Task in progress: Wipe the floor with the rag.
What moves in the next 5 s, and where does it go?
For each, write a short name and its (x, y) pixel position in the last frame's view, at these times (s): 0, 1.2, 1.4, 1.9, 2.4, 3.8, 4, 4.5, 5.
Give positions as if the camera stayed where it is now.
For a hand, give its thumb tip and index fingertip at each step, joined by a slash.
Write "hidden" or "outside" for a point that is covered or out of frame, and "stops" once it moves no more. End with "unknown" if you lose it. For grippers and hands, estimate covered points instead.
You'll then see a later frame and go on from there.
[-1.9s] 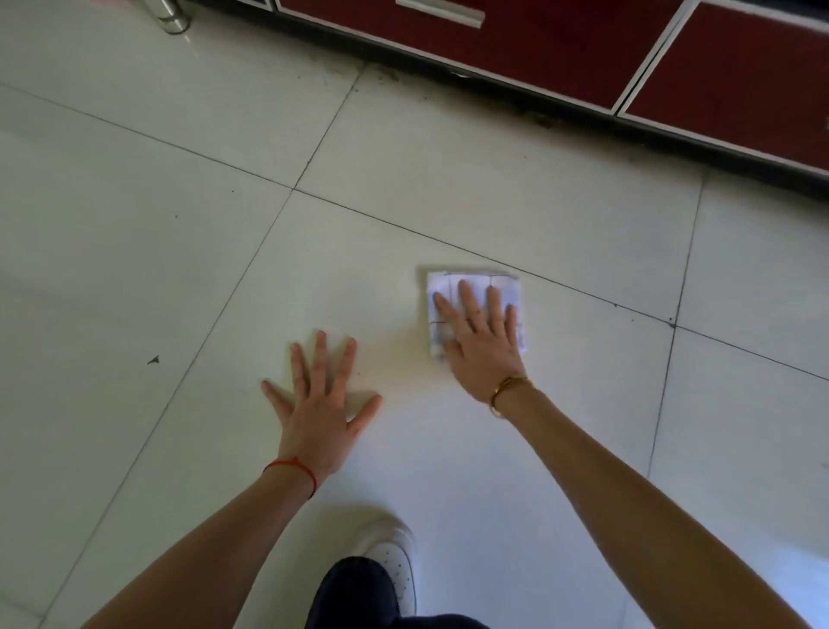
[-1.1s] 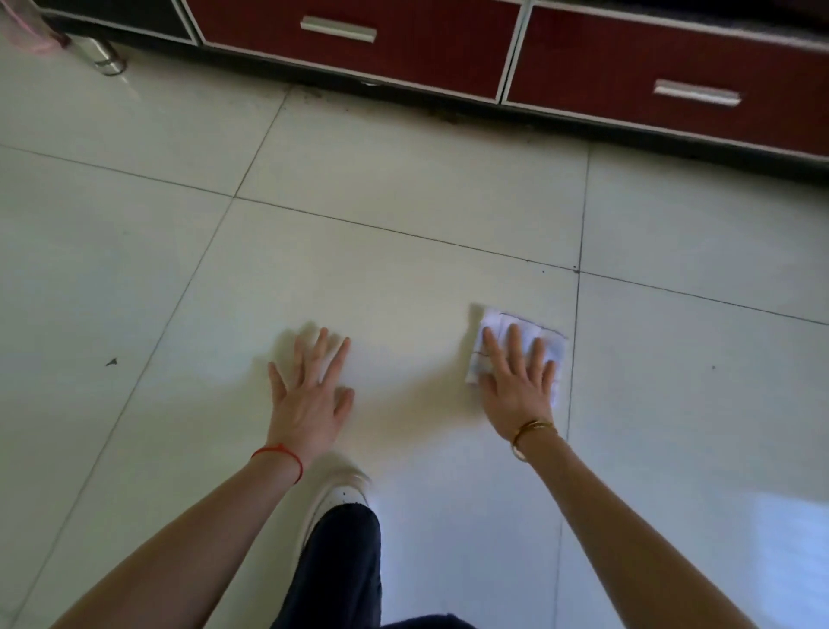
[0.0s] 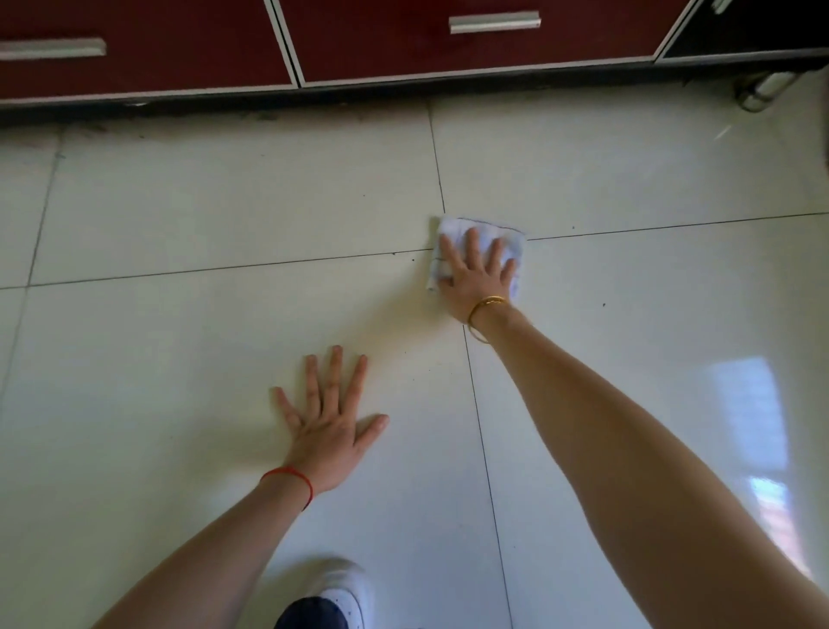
folded plaid rag: (477, 259) (616, 457) (627, 403) (499, 340) (459, 380) (358, 289) (296, 267) (238, 336) (296, 431)
left hand: (384, 414)/(358, 359) (454, 452)/(442, 386) (442, 447)/(430, 383) (373, 446)/(359, 389) (275, 479)/(254, 425) (206, 485)/(169, 451) (191, 490)/(153, 447) (215, 490)/(153, 445) (219, 500)/(186, 454)
right hand: (445, 276)/(448, 234) (577, 468)/(580, 416) (588, 409)/(598, 366) (465, 357)/(466, 313) (428, 400)/(425, 355) (328, 311)/(325, 270) (268, 292)/(263, 252) (216, 370)/(198, 330) (271, 469)/(252, 422)

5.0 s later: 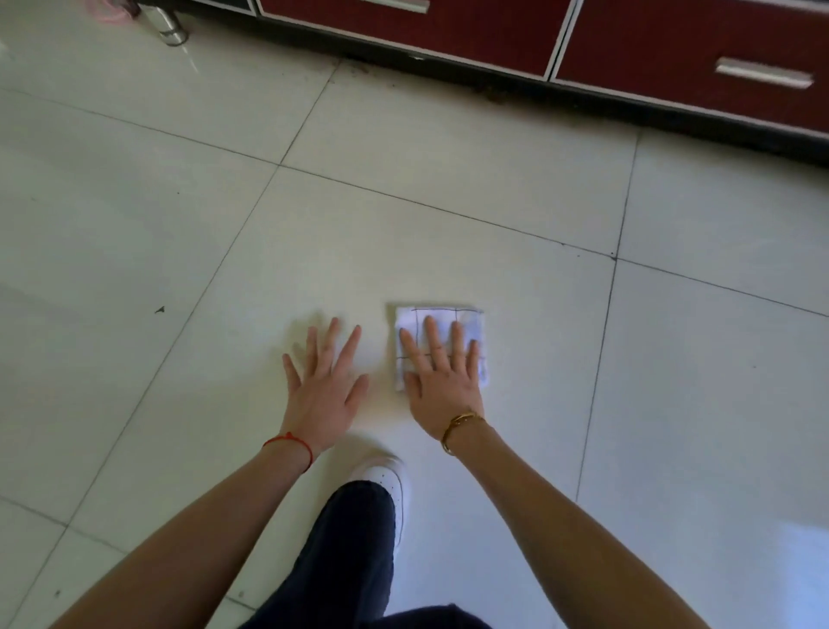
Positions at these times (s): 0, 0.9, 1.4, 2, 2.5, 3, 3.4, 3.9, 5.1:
folded plaid rag: (440, 349) (661, 509) (718, 427) (720, 380) (571, 304) (574, 363) (539, 305) (478, 326) (467, 298)
left hand: (365, 373)/(355, 327) (520, 420)/(538, 372) (548, 397)/(549, 344) (534, 397)/(530, 350) (464, 381)/(459, 337) (408, 371)/(397, 324) (366, 375)/(354, 326) (354, 361)/(346, 314) (330, 376)/(329, 336)
right hand: (411, 368)/(410, 327) (614, 501)/(645, 462) (673, 418)/(705, 387) (676, 376)/(704, 345) (539, 312)/(548, 275) (541, 372)/(549, 332) (507, 313)/(516, 276) (455, 346)/(449, 306) (443, 318)/(439, 281)

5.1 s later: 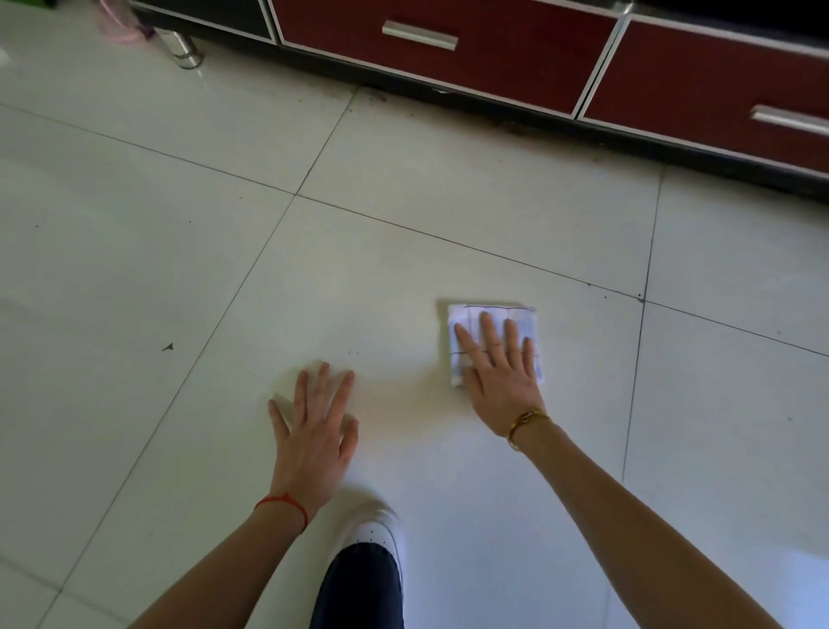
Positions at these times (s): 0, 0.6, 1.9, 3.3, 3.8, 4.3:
folded plaid rag: (495, 345) (476, 256) (491, 405) (658, 410) (574, 393) (544, 371)
left hand: (349, 425)/(347, 380) (331, 411)/(308, 366) (411, 431)/(401, 377) (494, 462)/(494, 410) (447, 440)/(419, 380) (449, 439)/(420, 381)
right hand: (470, 365)/(464, 325) (446, 268)/(450, 235) (459, 421)/(463, 375) (618, 413)/(635, 374) (536, 404)/(549, 364) (509, 388)/(515, 346)

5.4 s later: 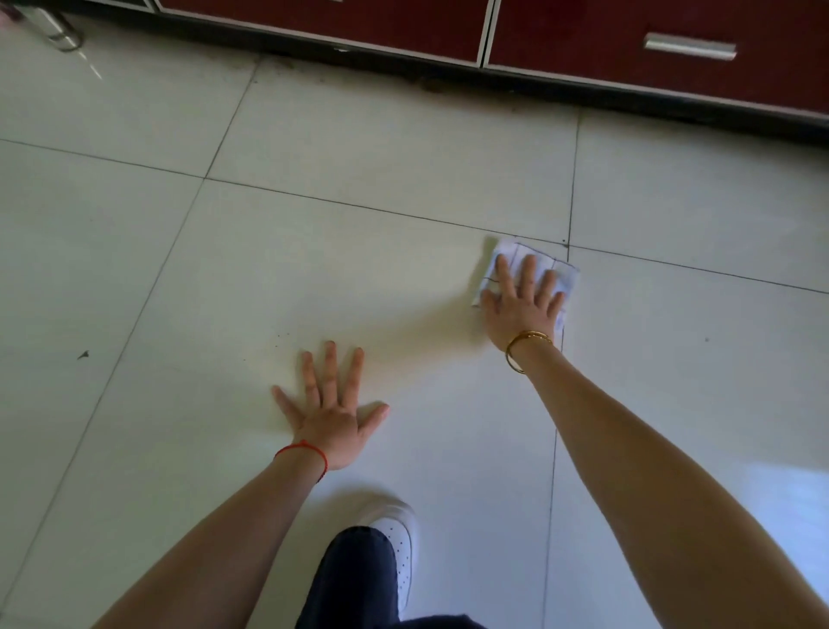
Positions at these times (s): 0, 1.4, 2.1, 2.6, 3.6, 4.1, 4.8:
folded plaid rag: (526, 283) (468, 407) (543, 454) (635, 411) (517, 273) (473, 269) (410, 262)
right hand: (488, 292)/(503, 258) (434, 429)/(438, 381) (503, 473)/(517, 425) (593, 405)/(621, 370) (482, 283)/(494, 248) (440, 288)/(446, 248) (383, 285)/(380, 246)

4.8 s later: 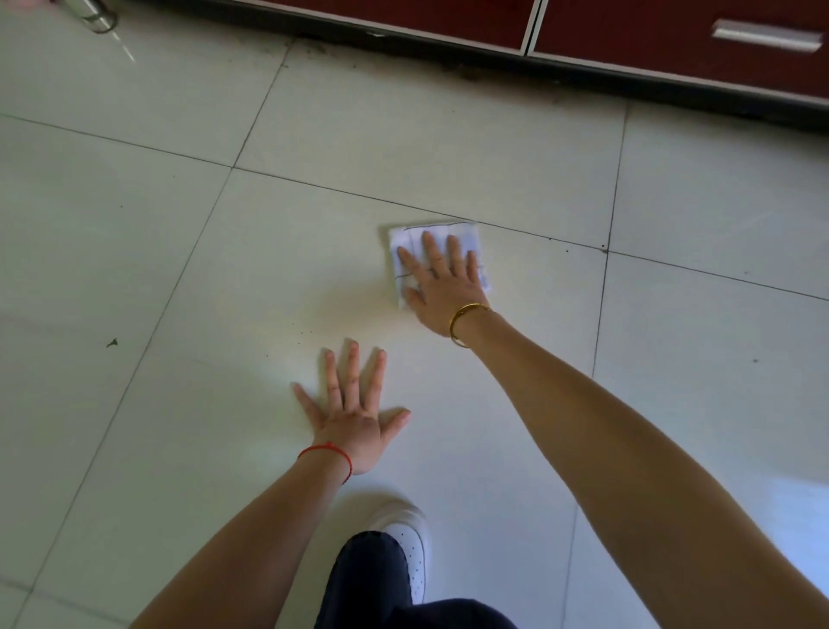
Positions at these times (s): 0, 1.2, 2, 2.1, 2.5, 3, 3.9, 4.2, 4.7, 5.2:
folded plaid rag: (438, 263) (651, 429) (704, 444) (691, 413) (547, 361) (620, 429) (487, 399) (478, 414) (479, 421) (480, 420)
left hand: (408, 407)/(373, 352) (428, 430)/(423, 377) (438, 431)/(439, 378) (436, 430)/(438, 379) (439, 437)/(435, 383) (441, 438)/(434, 383) (430, 426)/(429, 397) (433, 435)/(423, 411) (439, 437)/(433, 422) (439, 422)/(430, 417)
right hand: (409, 286)/(407, 245) (606, 421)/(632, 381) (652, 434)/(682, 397) (643, 405)/(673, 370) (505, 374)/(518, 328) (573, 436)/(590, 390) (463, 422)/(458, 366) (468, 440)/(460, 395) (504, 444)/(526, 434) (506, 438)/(524, 429)

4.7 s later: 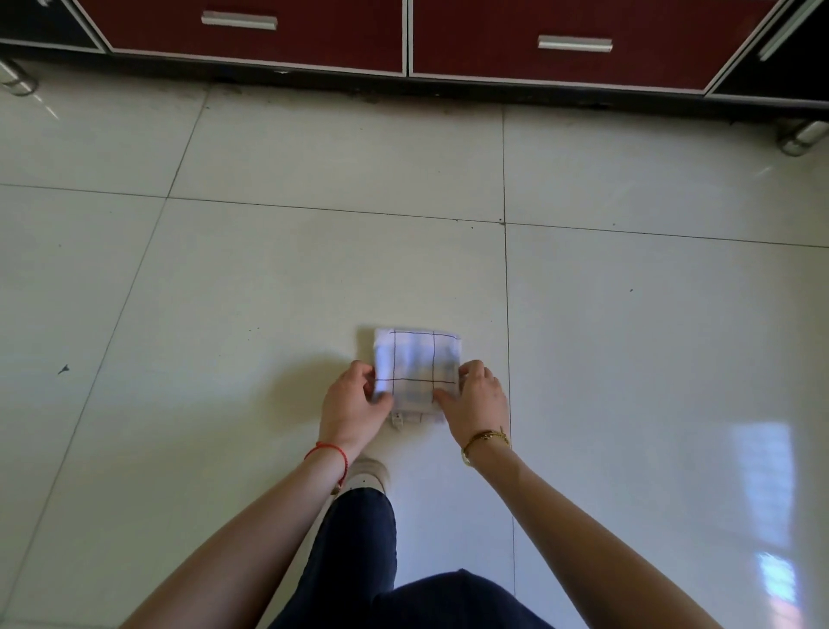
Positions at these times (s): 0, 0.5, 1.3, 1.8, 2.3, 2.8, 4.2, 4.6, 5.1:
folded plaid rag: (417, 374) (417, 372) (450, 216) hidden hidden hidden hidden hidden hidden
left hand: (385, 393)/(378, 382) (382, 380)/(374, 378) (390, 225)/(390, 190) unknown
right hand: (441, 389)/(460, 378) (441, 382)/(457, 374) (501, 249)/(486, 238) unknown

